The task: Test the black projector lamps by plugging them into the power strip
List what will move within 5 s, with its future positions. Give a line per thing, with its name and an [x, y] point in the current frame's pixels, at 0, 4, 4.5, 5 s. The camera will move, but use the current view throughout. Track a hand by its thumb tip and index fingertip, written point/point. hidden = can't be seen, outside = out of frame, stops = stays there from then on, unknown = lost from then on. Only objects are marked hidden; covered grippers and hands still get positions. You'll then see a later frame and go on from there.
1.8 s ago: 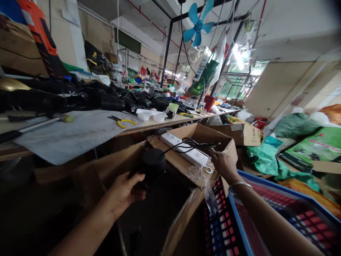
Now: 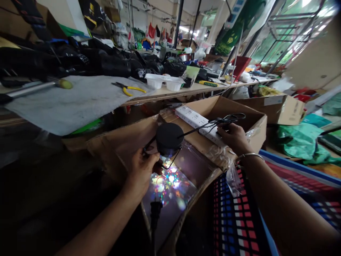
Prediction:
left hand: [162, 154]/[156, 149] outside unknown

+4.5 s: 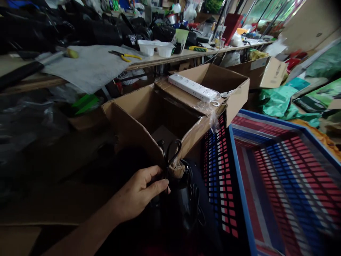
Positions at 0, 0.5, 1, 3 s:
black projector lamp with cord: [184, 203] [205, 210] [208, 144] [202, 127]

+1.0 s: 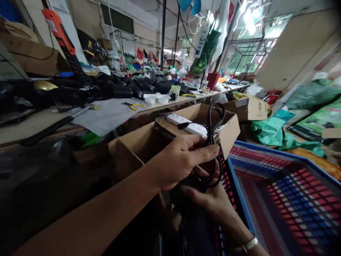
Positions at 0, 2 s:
black projector lamp with cord: [193, 188] [194, 164]
left hand: [217, 148]/[219, 158] [176, 157]/[172, 151]
right hand: [184, 186]/[185, 169] [206, 152]/[204, 155]

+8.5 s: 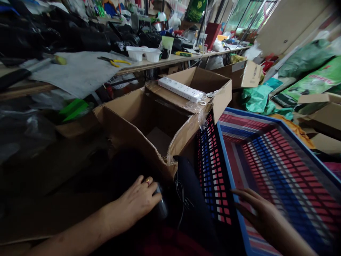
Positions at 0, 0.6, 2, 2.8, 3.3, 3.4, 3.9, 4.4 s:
black projector lamp with cord: [158, 203] [153, 197] [121, 163] [190, 136] [175, 108] [176, 83] [178, 77] [171, 94]
left hand: [144, 196]/[156, 199] [140, 205]/[160, 193] unknown
right hand: [222, 194]/[216, 186] [186, 169]/[182, 167] [189, 174]/[181, 171] [185, 140]/[195, 127] [184, 185]/[178, 153] [175, 171]/[172, 160] [206, 109]/[206, 105] [200, 85]/[198, 86]

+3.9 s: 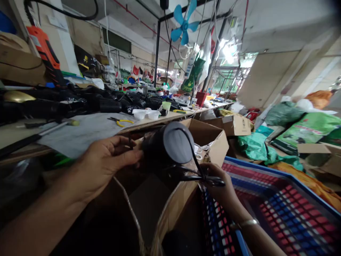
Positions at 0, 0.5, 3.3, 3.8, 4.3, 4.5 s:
black projector lamp with cord: [168, 146] [165, 151] [171, 151] [159, 165] [169, 185] [175, 190]
left hand: [146, 153]/[139, 145] [154, 156]/[150, 154] [154, 156]/[152, 155] [151, 168]/[146, 162] [154, 190]/[146, 178] [160, 202]/[155, 186]
right hand: [199, 174]/[199, 167] [193, 141]/[192, 142] [185, 141]/[188, 143] unknown

